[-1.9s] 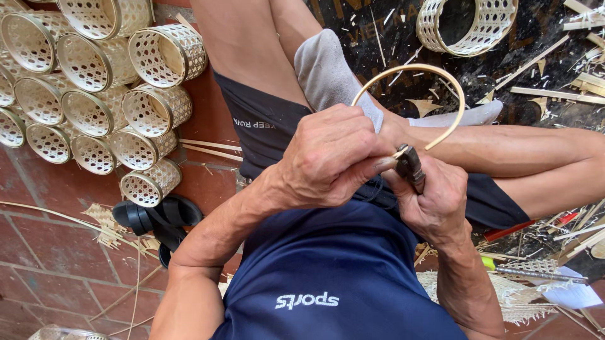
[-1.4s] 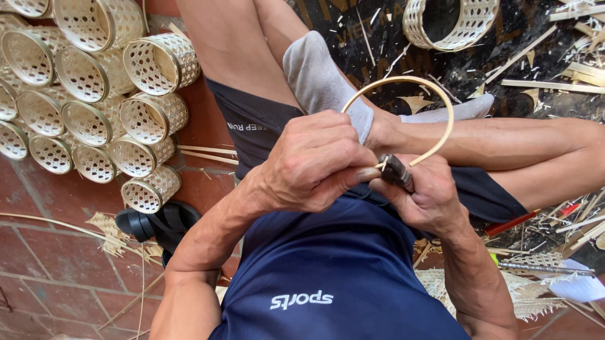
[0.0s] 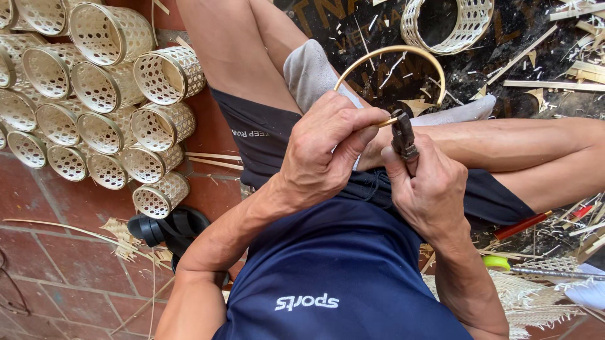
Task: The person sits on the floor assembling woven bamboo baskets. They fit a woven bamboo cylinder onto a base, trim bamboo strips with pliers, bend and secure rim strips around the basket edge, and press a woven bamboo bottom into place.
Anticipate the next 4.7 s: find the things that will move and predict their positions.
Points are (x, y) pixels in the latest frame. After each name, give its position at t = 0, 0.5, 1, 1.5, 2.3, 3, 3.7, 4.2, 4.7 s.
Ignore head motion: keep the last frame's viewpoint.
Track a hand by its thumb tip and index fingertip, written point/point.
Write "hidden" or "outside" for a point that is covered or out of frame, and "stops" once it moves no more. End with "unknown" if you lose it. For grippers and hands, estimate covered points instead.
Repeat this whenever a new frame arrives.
thin bamboo rim hoop: (391, 77) (402, 97) (416, 98) (425, 110) (490, 106) (457, 81) (449, 42) (442, 37) (439, 45)
dark pliers: (405, 140) (402, 153) (408, 159) (409, 157) outside stops
open woven bamboo cylinder: (447, 18) (447, 18) (447, 18) (447, 18) (447, 18) (447, 18) (447, 18) (447, 32) (447, 36)
left hand: (373, 130)/(381, 114) (375, 150)/(378, 138) (391, 152)/(394, 143) (388, 150)/(390, 141) (445, 124)/(454, 115) (412, 73)/(437, 48) (404, 75)/(420, 63) (421, 65)/(418, 63) (413, 80)/(406, 78)
right hand: (385, 148)/(401, 138) (382, 168)/(390, 157) (389, 171)/(400, 153) (394, 173)/(406, 167) (503, 160)/(498, 152) (459, 131)/(460, 127) (455, 93)/(451, 87) (449, 84)/(445, 76) (449, 90)/(442, 79)

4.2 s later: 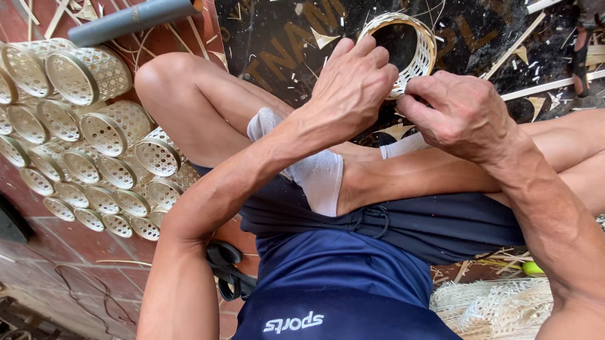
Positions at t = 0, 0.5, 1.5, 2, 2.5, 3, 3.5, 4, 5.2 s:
thin bamboo rim hoop: (397, 57) (396, 65) (397, 63) (398, 66) (400, 67) (401, 66) (400, 86) (402, 88) (396, 94)
open woven bamboo cylinder: (396, 55) (396, 59) (397, 66) (399, 63) (401, 60) (399, 58) (397, 62) (397, 62) (397, 74)
left hand: (383, 88)/(381, 86) (377, 108)/(369, 106) (371, 111)/(367, 105) (368, 110)/(364, 104) (378, 103)/(364, 103) (374, 114)/(363, 110) (358, 130)/(353, 121) (355, 132)/(355, 125) (367, 134)/(380, 111)
right hand: (415, 107)/(405, 101) (417, 112)/(405, 104) (398, 115)/(398, 114) (395, 111)/(401, 117) (385, 100)/(401, 103) (393, 102)/(399, 101) (412, 136)/(404, 122) (403, 125)/(400, 121) (406, 131)/(406, 127)

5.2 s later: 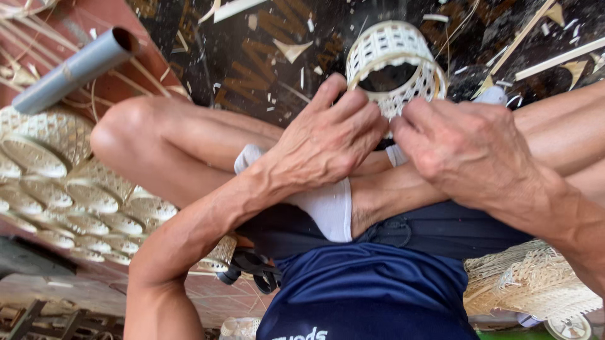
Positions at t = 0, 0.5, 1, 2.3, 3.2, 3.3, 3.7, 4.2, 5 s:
thin bamboo rim hoop: (397, 90) (403, 82) (398, 76) (391, 110) (395, 116) (396, 117) (392, 116) stops
open woven bamboo cylinder: (395, 73) (405, 80) (398, 78) (388, 90) stops
left hand: (370, 146)/(380, 116) (380, 122)/(384, 112) (376, 129)/(386, 114) (358, 159)/(370, 138) (360, 168)/(358, 155) (361, 170)/(359, 156) (361, 166)/(361, 154) (364, 164)/(361, 154) (373, 159)/(378, 142)
right hand: (417, 133)/(416, 127) (417, 68)/(416, 51) (406, 44)/(414, 29) (409, 139)/(415, 137) (415, 138)/(418, 135) (418, 138)/(419, 137) (410, 132)/(418, 141) stops

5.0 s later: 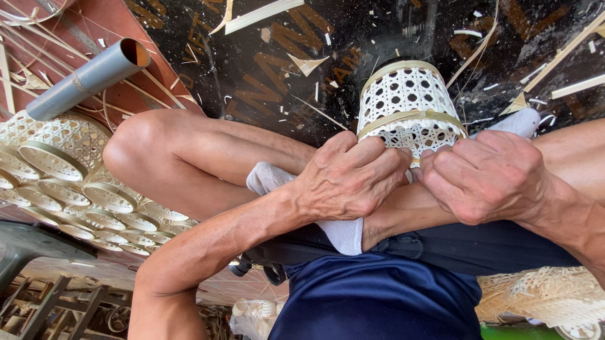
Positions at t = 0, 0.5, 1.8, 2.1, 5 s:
thin bamboo rim hoop: (411, 137) (407, 140) (413, 126) (414, 122) hidden
left hand: (390, 181)/(397, 164) (390, 181)/(395, 163) (370, 175)/(383, 155) (363, 165)/(368, 149) unknown
right hand: (430, 155)/(443, 166) (430, 160)/(440, 167) (427, 164)/(432, 159) (418, 165)/(431, 167) unknown

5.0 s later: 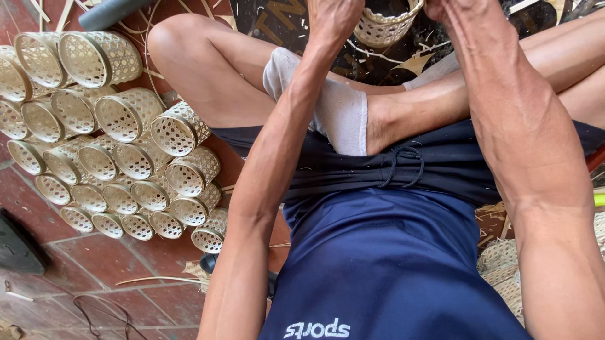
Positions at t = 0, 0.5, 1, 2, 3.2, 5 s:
thin bamboo rim hoop: hidden (394, 16) (387, 47) (405, 22) (419, 3) outside
open woven bamboo cylinder: hidden (394, 12) (387, 45) (405, 20) (416, 21) outside

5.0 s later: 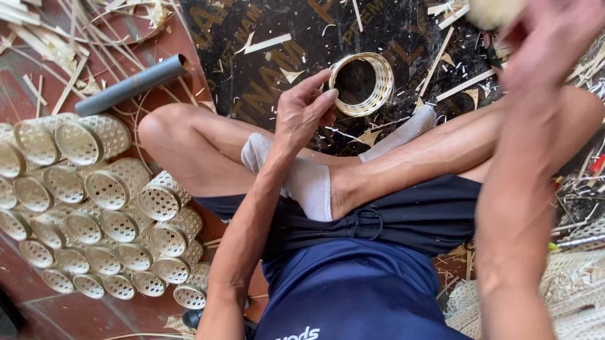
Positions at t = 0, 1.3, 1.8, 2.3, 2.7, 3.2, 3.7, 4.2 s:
thin bamboo rim hoop: (359, 84) (361, 81) (359, 81) (359, 83) (349, 83) (344, 81) (360, 85) (358, 85)
open woven bamboo cylinder: (362, 84) (361, 80) (359, 80) (361, 81) (350, 81) (346, 79) (360, 87) (356, 87)
round woven bamboo bottom disc: (493, 9) hidden hidden (403, 78) (403, 78) (378, 84) (363, 84) (360, 83)
left hand: (333, 92)/(330, 71) (359, 55)/(349, 53) (363, 53)/(352, 51) (342, 74)/(326, 51) (325, 84)/(325, 70) (332, 88)/(326, 62) (332, 88)/(331, 65) (347, 100)/(328, 63)
right hand: (522, 1)/outside (385, 77)/(387, 60) (382, 75)/(382, 62) (397, 65)/(396, 59) (400, 79)/(416, 46) (408, 76)/(410, 64) (380, 86)/(388, 70) (370, 81)/(377, 65)

